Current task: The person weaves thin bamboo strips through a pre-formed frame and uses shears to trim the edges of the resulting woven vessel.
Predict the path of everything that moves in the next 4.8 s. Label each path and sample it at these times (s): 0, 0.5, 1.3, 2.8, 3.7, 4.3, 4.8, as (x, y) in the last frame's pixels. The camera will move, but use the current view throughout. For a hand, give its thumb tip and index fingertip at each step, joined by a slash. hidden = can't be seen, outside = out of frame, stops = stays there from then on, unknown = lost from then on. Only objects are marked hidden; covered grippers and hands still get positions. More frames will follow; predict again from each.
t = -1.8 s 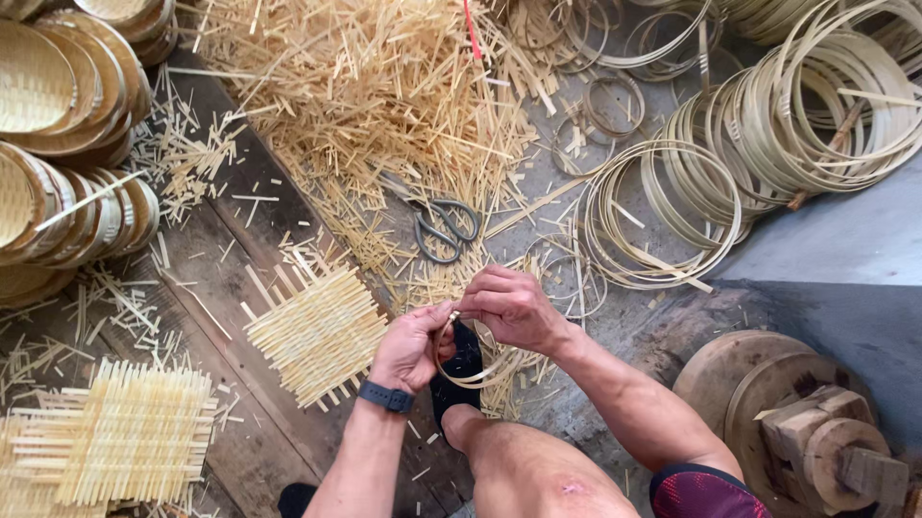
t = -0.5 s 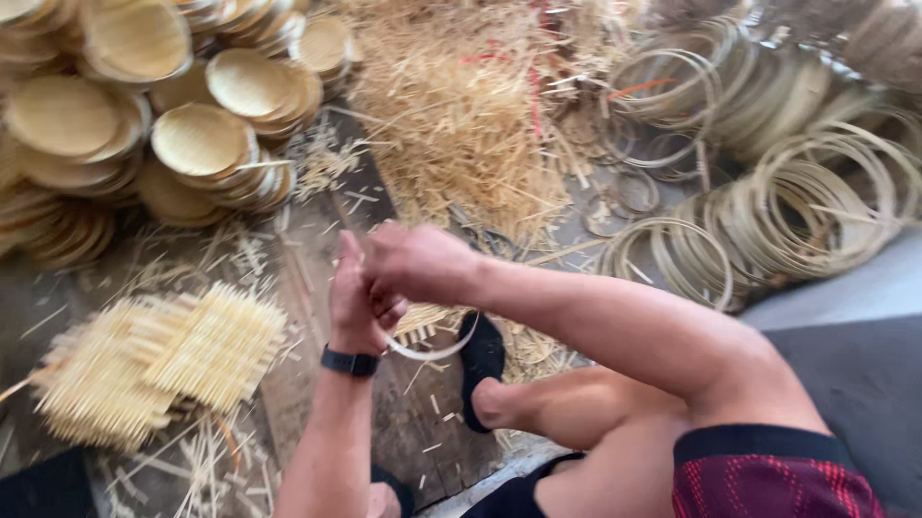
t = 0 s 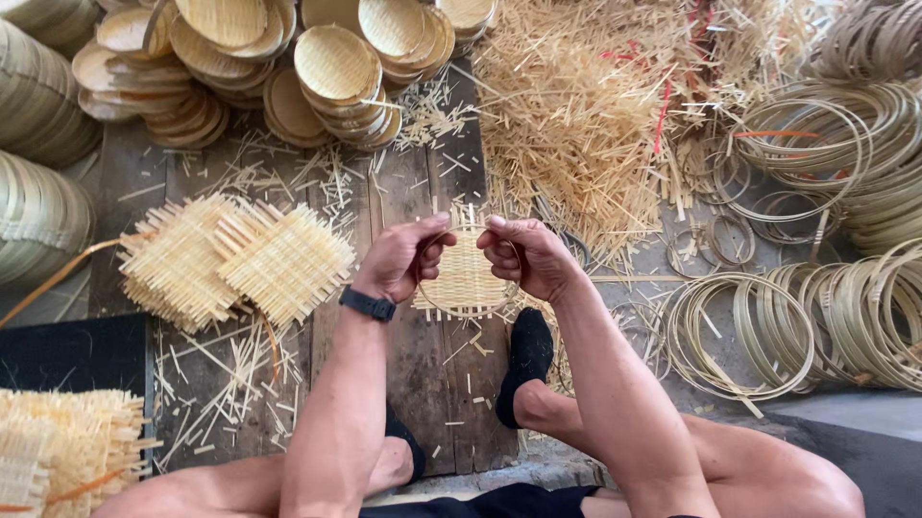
left hand: (440, 219)/(444, 237) (434, 226)/(429, 241) (425, 273)/(420, 260) (421, 273)/(417, 268) (464, 235)/(456, 241) (460, 241)/(449, 250) (458, 293)/(463, 285)
right hand: (496, 218)/(486, 244) (482, 226)/(503, 253) (485, 267)/(490, 260) (486, 270)/(491, 265) (454, 300)/(456, 323) (487, 240)/(493, 260) (606, 256)/(610, 262)

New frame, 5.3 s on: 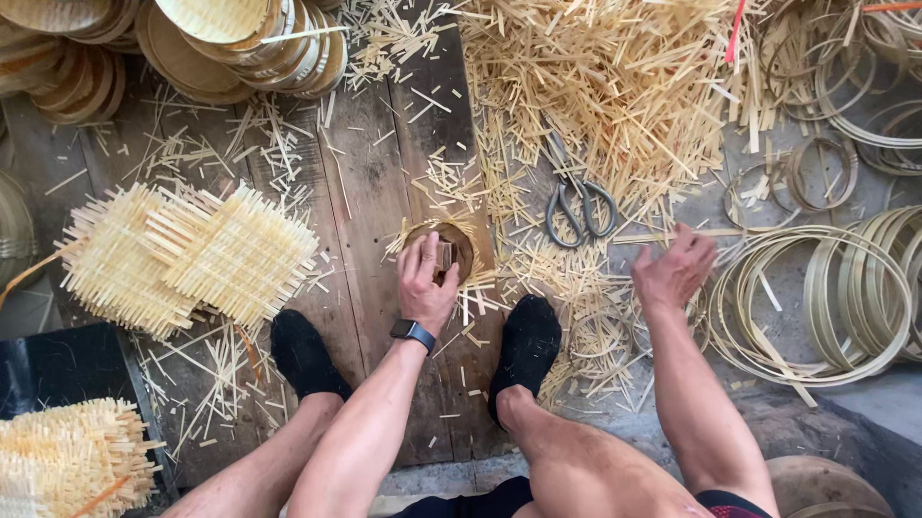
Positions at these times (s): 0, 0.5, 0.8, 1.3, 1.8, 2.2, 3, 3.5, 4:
metal shears: (573, 196) (568, 220) (552, 259) (541, 277) (519, 251) (517, 245) stops
left hand: (454, 266)/(434, 228) (453, 274)/(454, 232) (453, 269)/(450, 246) (449, 274)/(452, 252) (458, 269)/(454, 243) (458, 272)/(457, 244) (456, 261)/(427, 235) (449, 269)/(438, 243) (456, 273)/(447, 245)
right hand: (645, 247)/(677, 230) (567, 262)/(585, 245) (528, 284)/(536, 294) (526, 299)/(553, 312) (552, 261)/(563, 251) (548, 252)/(562, 245) (529, 266)/(564, 242) (553, 253)/(567, 251) (548, 249)/(567, 239)

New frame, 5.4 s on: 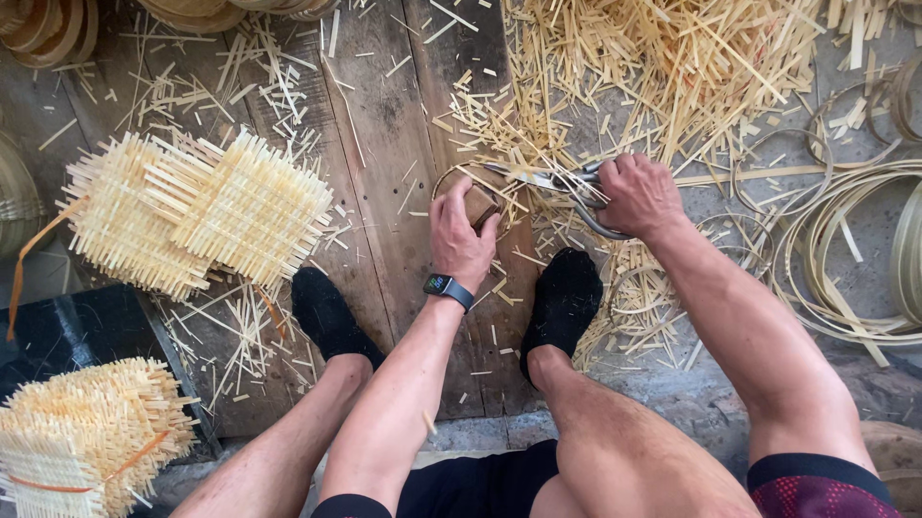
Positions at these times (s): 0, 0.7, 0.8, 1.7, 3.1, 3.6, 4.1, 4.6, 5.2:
metal shears: (562, 184) (634, 129) (626, 127) (640, 137) stops
woven bamboo mat: (473, 200) (489, 208) (490, 214) (508, 235) (441, 225) hidden hidden hidden hidden
round wooden mold with knob: (471, 203) (486, 212) (488, 215) (508, 228) (558, 227) (509, 232) (481, 219) (481, 214) hidden
woven bamboo mat: (248, 206) (248, 206) (248, 206) (248, 206) (248, 206) (248, 206) (255, 209) (222, 204) (481, 211)
left hand: (495, 220)/(466, 175) (514, 221)/(476, 185) (502, 211)/(460, 184) (483, 203)/(477, 193) (418, 182)/(421, 176) (475, 214)/(487, 230) (274, 231)/(238, 238) (215, 241)/(213, 253) (446, 216)/(436, 209)
right hand: (594, 203)/(617, 173) (621, 184)/(659, 152) (607, 187)/(633, 156) (543, 208)/(545, 207) (579, 231)/(580, 223) (549, 229)/(529, 218) (509, 230)/(505, 225) (515, 233)/(512, 238) (526, 218)/(535, 205)

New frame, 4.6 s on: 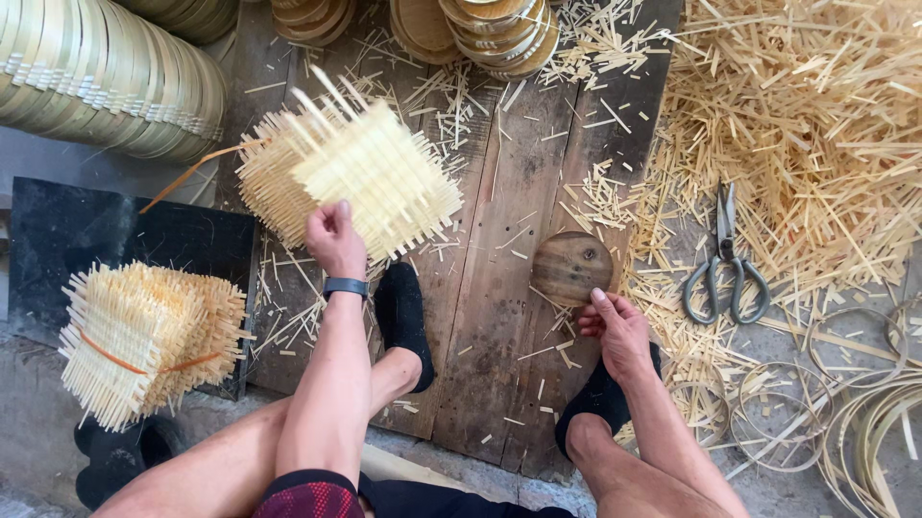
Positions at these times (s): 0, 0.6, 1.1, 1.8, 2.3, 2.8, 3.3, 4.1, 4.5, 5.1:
woven bamboo mat: (375, 176) (585, 261) (590, 256) (603, 243) stops
thin bamboo ring: hidden hidden hidden hidden (735, 406) (661, 408) (632, 360) (600, 291) (618, 299) (627, 299)
left hand: (347, 203)/(341, 212) (541, 258)/(534, 248) (540, 256)/(534, 240) (549, 225)/(546, 216) (712, 297)/(741, 295) (631, 236)/(617, 325) (590, 213)/(605, 285) (563, 208)/(565, 246) (566, 225)/(587, 267) (584, 248)/(588, 273)
right hand: (599, 295)/(592, 299) (617, 283)/(627, 276) (612, 278)/(629, 280) (851, 309)/(847, 308) (770, 348)/(796, 325) (661, 347)/(662, 331) (611, 293)/(622, 282) (681, 238)/(661, 276) (724, 256)/(702, 305) (739, 256)/(718, 302)

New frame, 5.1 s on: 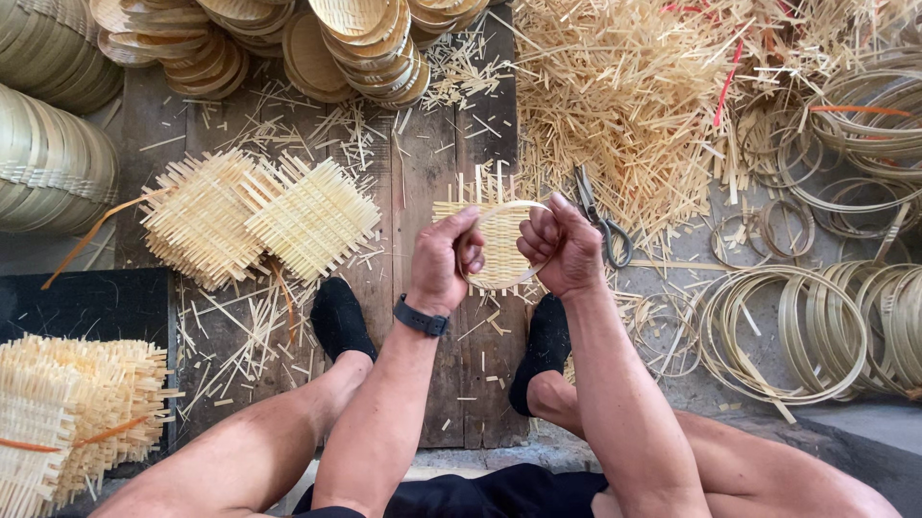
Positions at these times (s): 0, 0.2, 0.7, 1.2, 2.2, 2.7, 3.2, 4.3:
thin bamboo ring: (504, 245) (494, 245) (484, 257) (468, 207) (482, 254) (482, 245) (485, 247) (531, 235)
left hand: (465, 213)/(473, 231) (451, 204)/(447, 233) (458, 208)/(457, 223) (414, 190)/(439, 208) (438, 207)/(454, 226) (448, 226)/(445, 224) (454, 240)/(448, 235) (501, 262)/(501, 221)
right hand: (561, 194)/(560, 230) (541, 194)/(554, 234) (523, 208)/(524, 241) (511, 218)/(524, 203) (539, 211)/(520, 230) (512, 233)/(517, 231) (518, 241)/(524, 239) (575, 185)/(561, 206)

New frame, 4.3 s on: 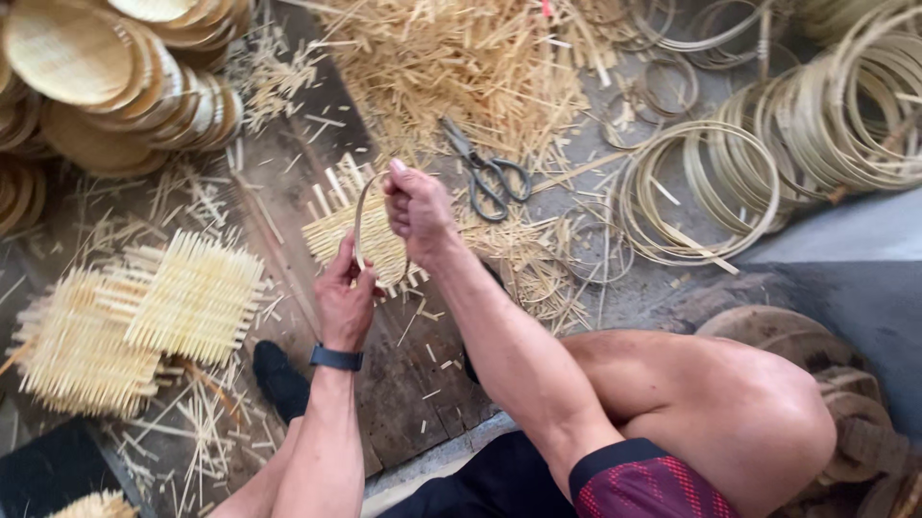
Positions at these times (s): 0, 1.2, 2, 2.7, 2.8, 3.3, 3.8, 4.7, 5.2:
thin bamboo ring: (383, 230) (403, 20) hidden hidden hidden hidden hidden hidden hidden
bunch of thin pale bamboo rings: hidden hidden (576, 7) (548, 149) (535, 172) stops
bunch of small brown bamboo rings: (667, 86) (667, 86) (667, 86) (667, 86) (667, 86) (667, 86) (667, 86) (618, 107) (540, 248)
large bamboo hoops: hidden (678, 28) (678, 28) (678, 28) (678, 28) (679, 26) (654, 15) outside outside
left hand: (370, 268)/(351, 227) (337, 107)/(343, 94) (337, 108)/(334, 105) (334, 109)/(331, 109) (336, 110)/(331, 111) (337, 111)/(334, 110) (334, 110)/(329, 113) (338, 106)/(334, 106) (342, 103)/(339, 103)
right hand: (396, 163)/(394, 191) (359, 2)/(382, 20) (604, 28)/outside (579, 138)/(597, 130) (634, 79)/(660, 84) (696, 86)/(761, 60) (698, 90)/(713, 98) (608, 101)/(605, 135) (511, 215)/(543, 230)

